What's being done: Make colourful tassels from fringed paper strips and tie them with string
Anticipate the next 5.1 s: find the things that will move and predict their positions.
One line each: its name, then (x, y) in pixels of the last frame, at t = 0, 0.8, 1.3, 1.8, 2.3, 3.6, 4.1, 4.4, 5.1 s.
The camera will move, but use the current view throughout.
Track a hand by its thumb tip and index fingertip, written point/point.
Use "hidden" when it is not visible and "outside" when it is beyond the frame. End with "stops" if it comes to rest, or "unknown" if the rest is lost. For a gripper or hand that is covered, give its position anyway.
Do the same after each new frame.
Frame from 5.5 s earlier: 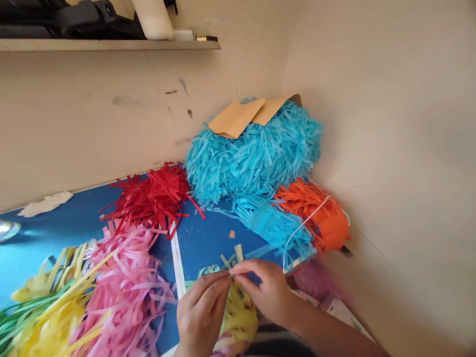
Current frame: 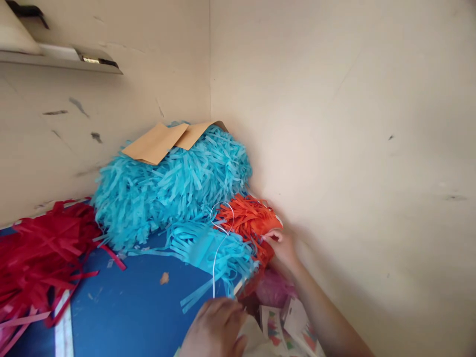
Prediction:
orange fringed paper tassel: hidden (272, 222) (274, 222) (281, 213) outside (131, 329) (117, 342) stops
right hand: (264, 235)/(264, 239) (278, 212)/(279, 214) (293, 222)/(289, 221) (263, 200)/(264, 204) outside (167, 313)/(166, 309) (135, 324)/(138, 327) (132, 322)/(137, 321) (136, 313)/(139, 301)

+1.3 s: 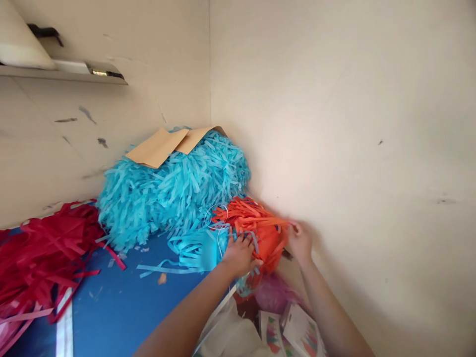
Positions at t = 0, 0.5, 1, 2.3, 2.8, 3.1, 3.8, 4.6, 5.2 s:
orange fringed paper tassel: (272, 224) (276, 215) outside (129, 325) (116, 338) (113, 342) (113, 339) (99, 345) (107, 337)
left hand: (261, 258)/(257, 241) (249, 262)/(245, 265) outside outside/(121, 333) outside outside outside/(86, 348) outside outside
right hand: (291, 224)/(287, 223) (259, 202)/(260, 206) outside (164, 310)/(162, 307) (133, 321)/(136, 325) (130, 319)/(135, 318) (135, 310)/(138, 299) (110, 356)/(115, 340) (128, 322)/(136, 318)

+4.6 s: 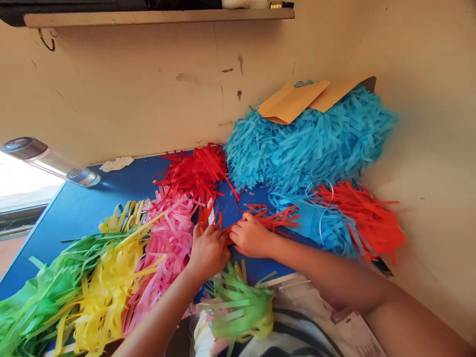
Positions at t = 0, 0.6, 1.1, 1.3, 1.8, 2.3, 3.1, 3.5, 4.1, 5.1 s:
left hand: (225, 248)/(229, 241) (219, 240)/(220, 242) (219, 234)/(216, 239) (219, 234)/(216, 237) (225, 236)/(229, 235) (227, 241)/(231, 241) (224, 236)/(222, 241) (224, 239)/(234, 238) (225, 240)/(231, 240) (227, 234)/(226, 235)
right hand: (235, 245)/(236, 238) (241, 232)/(245, 232) (239, 226)/(246, 228) (239, 228)/(244, 223) (235, 232)/(238, 234) (245, 232)/(247, 234) (251, 227)/(257, 230) (242, 233)/(245, 235) (245, 231)/(246, 235) (254, 228)/(255, 230)

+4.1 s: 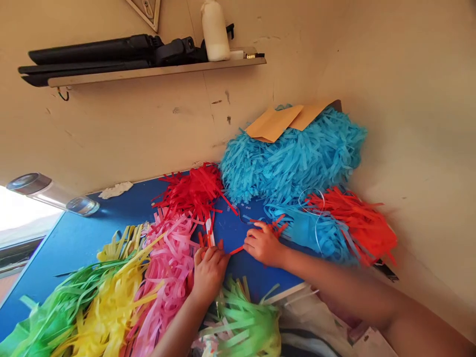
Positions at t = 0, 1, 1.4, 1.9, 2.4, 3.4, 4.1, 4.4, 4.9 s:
orange fringed paper tassel: (237, 251) (238, 249) (236, 248) (248, 257) (250, 281) (227, 287) (242, 291) (244, 296) (246, 291)
left hand: (226, 256)/(231, 256) (227, 250)/(227, 251) (232, 254)/(236, 253) (224, 258)/(237, 252) (232, 262)/(237, 257) (210, 249)/(212, 252) (241, 258)/(244, 262) (243, 264)/(247, 266) (248, 267)/(251, 272)
right hand: (244, 245)/(246, 249) (253, 241)/(255, 243) (240, 248)/(242, 251) (231, 254)/(236, 264) (234, 259)/(239, 255) (251, 207)/(248, 207) (249, 257)/(251, 250) (251, 261)/(252, 258) (256, 265)/(256, 263)

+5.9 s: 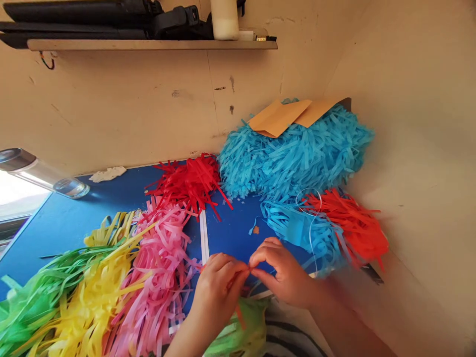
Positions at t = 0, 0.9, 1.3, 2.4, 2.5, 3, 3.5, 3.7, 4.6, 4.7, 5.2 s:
orange fringed paper tassel: (239, 288) (238, 284) (246, 288) (250, 284) (250, 283) (243, 293) (238, 294) (243, 294) (218, 292) (215, 292) hidden
white string: (312, 221) (312, 221) (312, 221) (311, 226) (312, 222) (257, 256) (254, 257) (252, 270) (340, 301) (351, 304) hidden
right hand: (253, 268)/(252, 269) (255, 263)/(251, 266) (257, 264)/(255, 263) (297, 195)/(299, 199) (298, 192)/(299, 196) (261, 257)/(257, 268) (260, 260)/(256, 269) (256, 270)/(248, 274) unknown

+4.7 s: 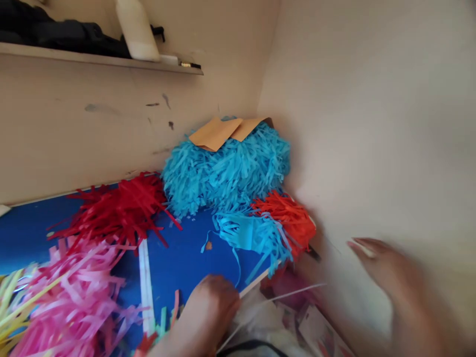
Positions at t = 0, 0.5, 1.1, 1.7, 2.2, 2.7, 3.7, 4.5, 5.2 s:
orange fringed paper tassel: (147, 344) hidden hidden (207, 322) stops
small stack of blue fringed paper: (250, 233) (250, 233) (245, 223) (248, 226) stops
left hand: (237, 299)/(237, 302) (242, 245)/(251, 241) (247, 249)/(246, 243) (242, 243)/(242, 248) (245, 243)/(243, 242) (248, 245)/(242, 240) (253, 253)/(252, 245) (253, 252)/(252, 245) (252, 246)/(255, 238)
right hand: (351, 241)/(342, 229) (276, 207)/(276, 196) (253, 243)/(249, 236) (258, 249)/(258, 252) (258, 244)/(257, 242) (256, 249)/(255, 249) (267, 247)/(264, 241) (266, 245)/(266, 248) (264, 240)/(262, 242)

